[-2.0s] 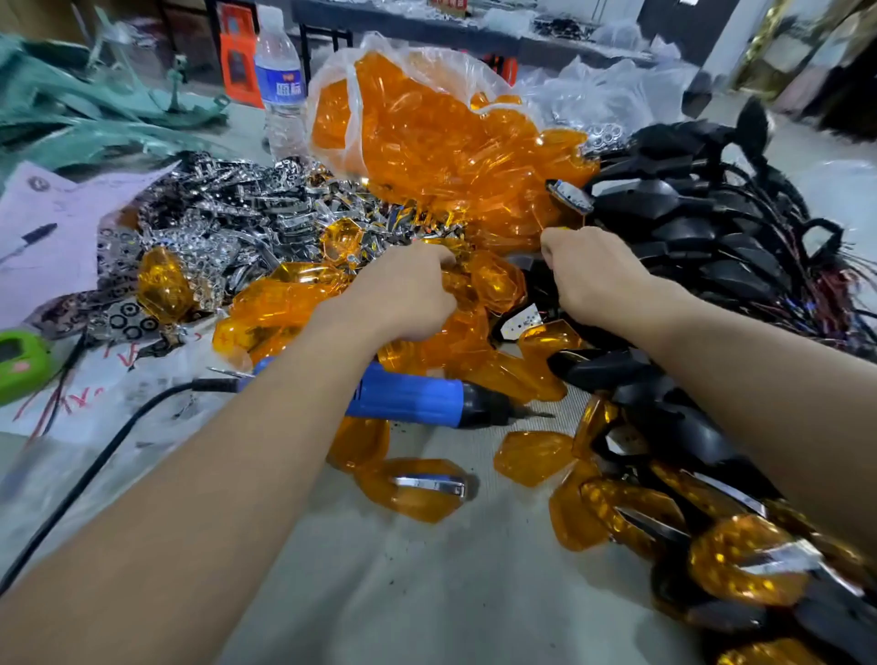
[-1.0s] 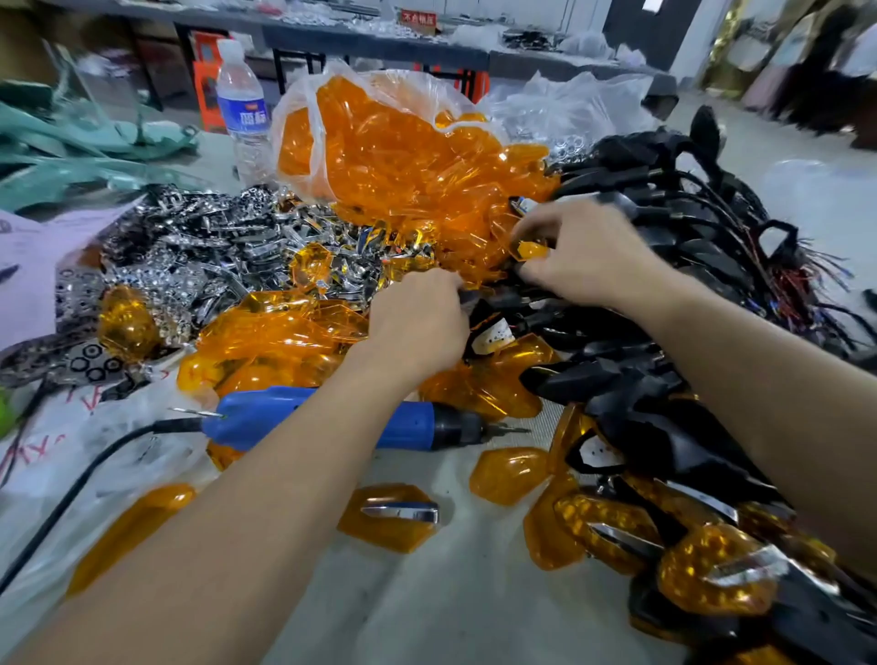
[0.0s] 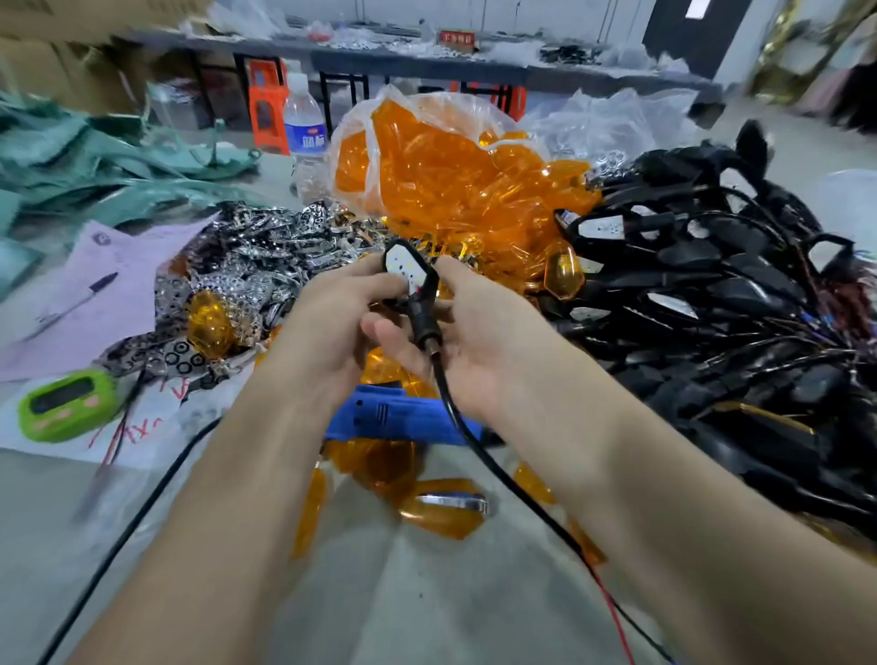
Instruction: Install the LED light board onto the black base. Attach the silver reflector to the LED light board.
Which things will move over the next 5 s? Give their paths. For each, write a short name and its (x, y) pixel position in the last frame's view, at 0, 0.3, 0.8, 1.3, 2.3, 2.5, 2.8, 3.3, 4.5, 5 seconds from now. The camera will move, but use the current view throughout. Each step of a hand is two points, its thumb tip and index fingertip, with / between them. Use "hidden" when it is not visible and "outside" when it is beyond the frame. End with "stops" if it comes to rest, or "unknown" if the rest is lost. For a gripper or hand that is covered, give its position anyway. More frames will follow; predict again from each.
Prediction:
black lamp base with LED board and cable: (412, 278) (404, 320) (366, 310) (370, 313) (311, 304) (323, 305) (352, 312) (431, 338) (485, 352) (489, 358)
silver honeycomb reflector: hidden hidden hidden hidden hidden hidden (382, 214) (498, 298) (532, 380) (536, 382)
blue electric screwdriver: (397, 417) (397, 417) (397, 417) (397, 417) (397, 417) (397, 417) (397, 417) (397, 417) (414, 411) (412, 364)
left hand: (406, 288)/(424, 269) (406, 319)/(420, 297) (367, 312)/(375, 286) (373, 315)/(378, 296) (314, 310)/(326, 295) (325, 307)/(337, 294) (351, 304)/(363, 293) (432, 336)/(455, 315) (412, 413)/(446, 374) (406, 385)/(420, 329)
right hand: (418, 261)/(386, 288) (386, 360)/(362, 389) (429, 288)/(417, 291) (414, 272)/(396, 260) unknown

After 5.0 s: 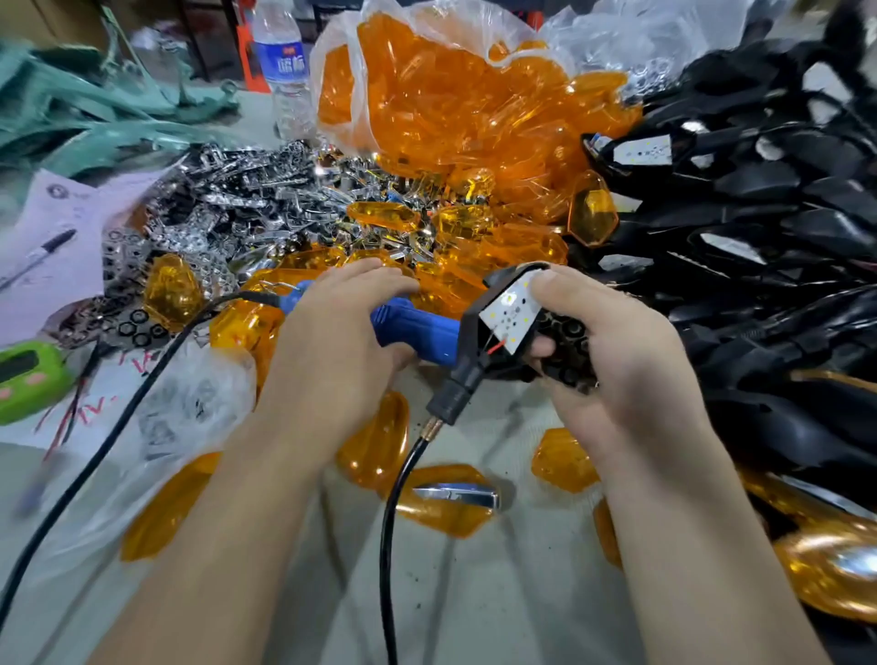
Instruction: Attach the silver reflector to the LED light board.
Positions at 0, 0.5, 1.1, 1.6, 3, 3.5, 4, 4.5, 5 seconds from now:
black lamp base with LED board and cable: (503, 321) (493, 343) (480, 358) (474, 344) (446, 371) (453, 366) (449, 368) (447, 340) (450, 342)
silver honeycomb reflector: (565, 350) (545, 362) hidden hidden (470, 342) (486, 325) (479, 339) (468, 344) (463, 335)
blue electric screwdriver: (408, 329) (378, 334) stops
left hand: (404, 354)/(418, 285) (488, 369)/(510, 304) (462, 355)/(503, 351) (444, 317)/(501, 363) (440, 317)/(485, 358) (439, 316)/(488, 354) (440, 313)/(491, 356) (474, 344)/(479, 376) (470, 333)/(477, 377)
right hand: (530, 286)/(501, 288) (505, 302)/(495, 298) (492, 312)/(487, 314) (497, 277)/(483, 307) (483, 318)/(484, 282) (522, 289)/(514, 279) (514, 301)/(501, 296) (493, 302)/(484, 290) (492, 292)/(484, 275)

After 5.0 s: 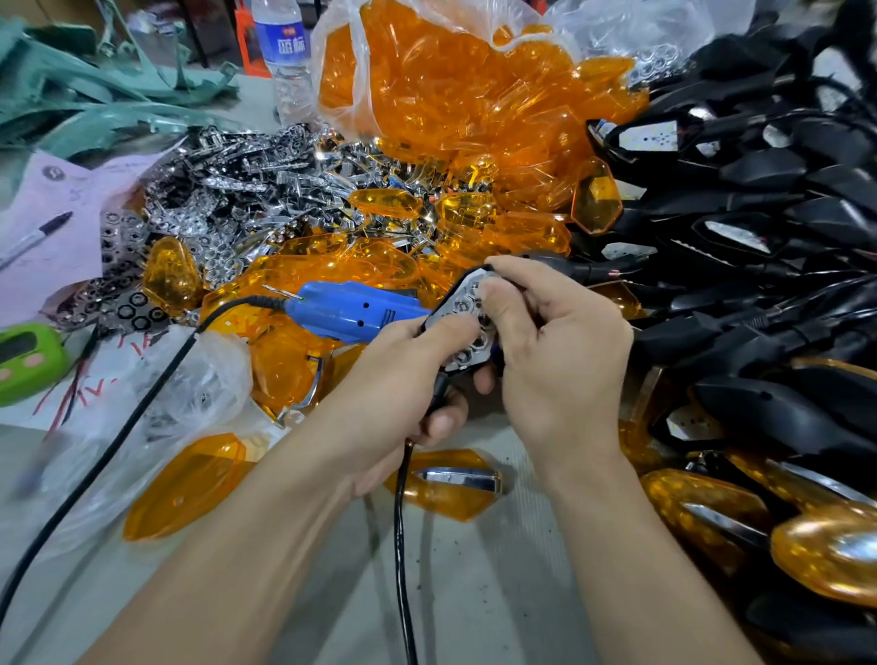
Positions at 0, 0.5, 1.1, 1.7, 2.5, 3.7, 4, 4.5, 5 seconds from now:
black lamp base with LED board and cable: (452, 326) (473, 357) (461, 335) (472, 359) (494, 321) (460, 310) (468, 305) (454, 285) (471, 273)
silver honeycomb reflector: (466, 319) (482, 324) (465, 298) (492, 314) (519, 305) (469, 279) (473, 276) (480, 264) (507, 272)
left hand: (473, 318)/(480, 361) (482, 327)/(487, 373) (487, 324)/(475, 350) (503, 317)/(506, 359) (474, 355)/(498, 293) (454, 304)/(482, 310) (476, 313)/(495, 278) (475, 314)/(472, 244) (457, 327)/(466, 252)
right hand: (495, 276)/(487, 259) (519, 258)/(486, 283) (490, 290)/(467, 260) (500, 294)/(488, 274) (537, 280)/(518, 261) (478, 298)/(501, 227) (488, 299)/(501, 229) (473, 278)/(481, 286) (487, 290)/(487, 284)

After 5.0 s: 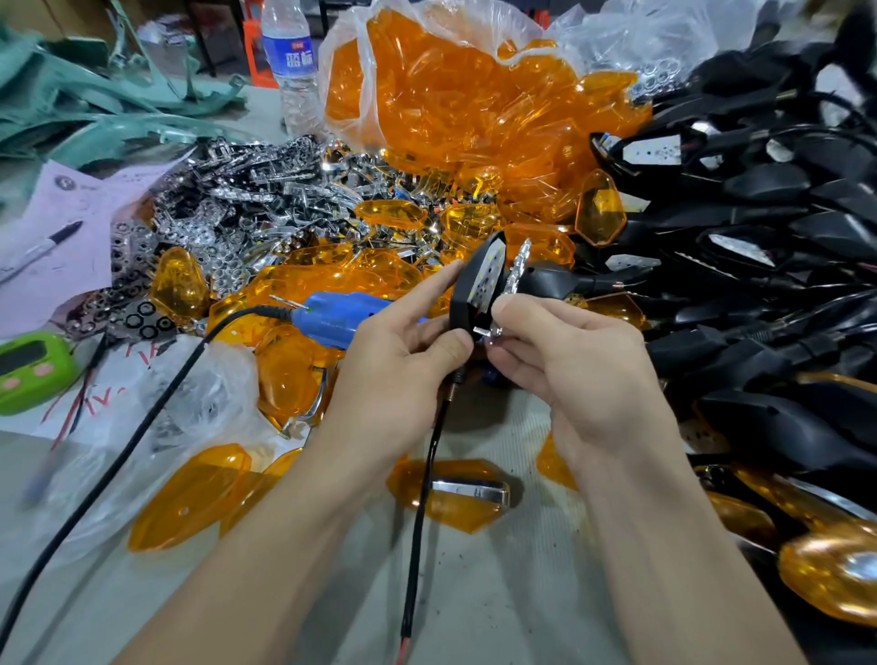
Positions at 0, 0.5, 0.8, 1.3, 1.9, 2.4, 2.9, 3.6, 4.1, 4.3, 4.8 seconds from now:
black lamp base with LED board and cable: (476, 285) (483, 286) (484, 287) (468, 251) (468, 246) (473, 268) (483, 297) (483, 329) (478, 334) (482, 339) (480, 342)
silver honeycomb reflector: (511, 285) (509, 282) (508, 283) (547, 259) (512, 255) (502, 258) (490, 281) (487, 307) (482, 313) (486, 319) (485, 321)
left hand: (461, 338)/(471, 264) (473, 343)/(464, 263) (472, 345)/(466, 262) (465, 327)/(475, 278) (465, 327)/(459, 269) (470, 339)/(468, 287) (499, 370)/(505, 327) (493, 361)/(509, 341) (486, 345)/(497, 355) (489, 346)/(503, 358) (497, 355)/(507, 362)
right hand: (492, 302)/(491, 296) (490, 291)/(497, 292) (491, 301)/(493, 301) (537, 282)/(516, 284) (470, 299)/(513, 259) (474, 294)/(490, 260) (440, 330)/(503, 319) (487, 303)/(469, 298) (528, 283)/(489, 286) (511, 294)/(481, 284) (510, 295)/(484, 266)

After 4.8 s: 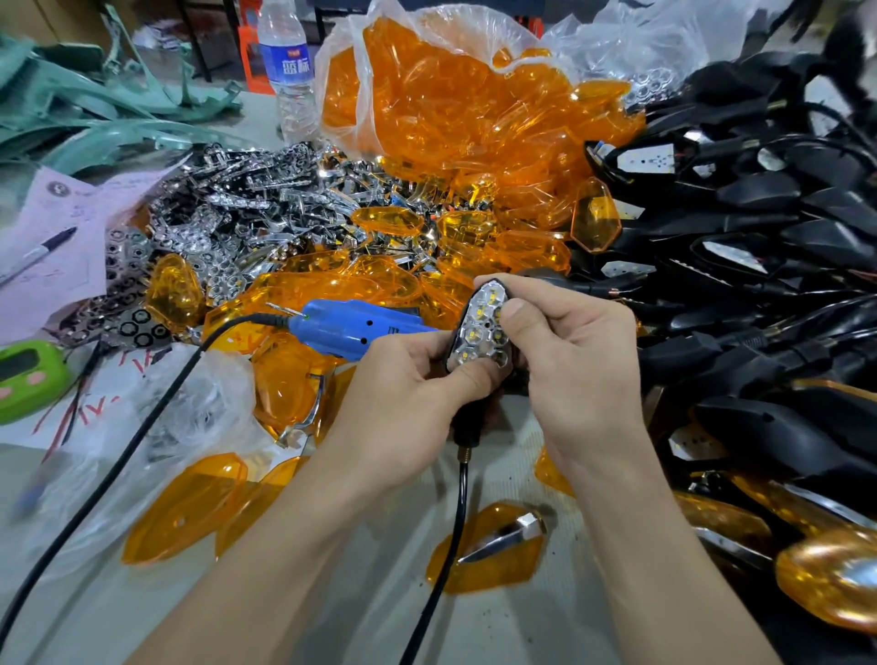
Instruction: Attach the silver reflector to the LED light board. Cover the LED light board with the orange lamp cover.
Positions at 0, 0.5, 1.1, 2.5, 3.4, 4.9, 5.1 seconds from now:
black lamp base with LED board and cable: (477, 350) (458, 352) (422, 330) (442, 346) (440, 329) (459, 319) (471, 338)
silver honeycomb reflector: (482, 329) (460, 330) (422, 310) (443, 313) hidden hidden hidden
orange lamp cover with chrome strip: (488, 546) (488, 546) (474, 455) (464, 321) (466, 322) (441, 339) (450, 350)
left hand: (495, 363)/(504, 370) (465, 353)/(478, 368) (431, 330)/(439, 299) (435, 317)/(461, 282) (437, 328)/(450, 287) (426, 310)/(445, 290) (437, 322)/(458, 303)
right hand: (507, 303)/(481, 275) (524, 316)/(511, 331) (462, 463)/(465, 416) (453, 345)/(472, 301) (433, 347)/(474, 290) (458, 340)/(456, 294) (465, 354)/(473, 306)

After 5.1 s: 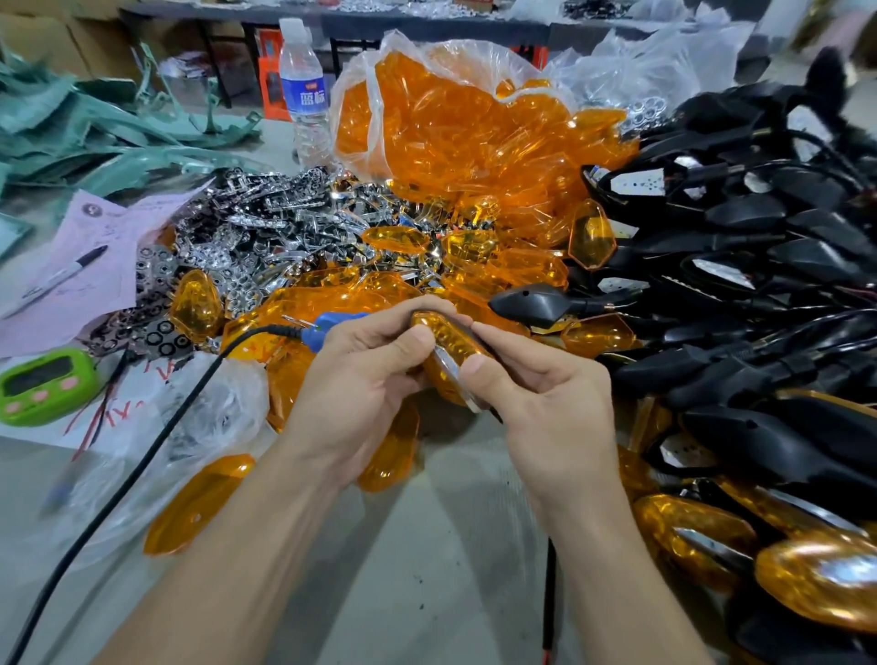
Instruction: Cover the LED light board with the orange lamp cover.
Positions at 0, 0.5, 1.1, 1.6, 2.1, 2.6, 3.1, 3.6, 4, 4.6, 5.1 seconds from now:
black lamp base with LED board and cable: (469, 346) (473, 342) (465, 353) (463, 357) (440, 385) (437, 390) (437, 401) (449, 344) (440, 349) (497, 324) (513, 341)
orange lamp cover with chrome strip: (449, 357) (451, 362) (423, 344) (423, 351) (409, 373) (409, 376) (418, 382) (476, 326) (467, 333) (512, 300) (523, 323)
left hand: (437, 330)/(457, 314) (433, 318)/(463, 307) (387, 293)/(422, 296) (395, 287)/(431, 302) (402, 313)/(419, 330) (400, 314)/(420, 330) (395, 323)/(410, 343) (440, 330)/(470, 301) (458, 329)/(473, 316) (508, 359)/(495, 258) (448, 328)/(474, 270)
right hand: (463, 361)/(471, 317) (462, 373)/(488, 322) (417, 387)/(431, 339) (419, 383)/(427, 358) (408, 417)/(417, 314) (400, 437)/(420, 329) (405, 407)/(396, 365) (496, 345)/(430, 352) (469, 358)/(425, 354) (470, 354)/(478, 288) (478, 334)/(505, 296)

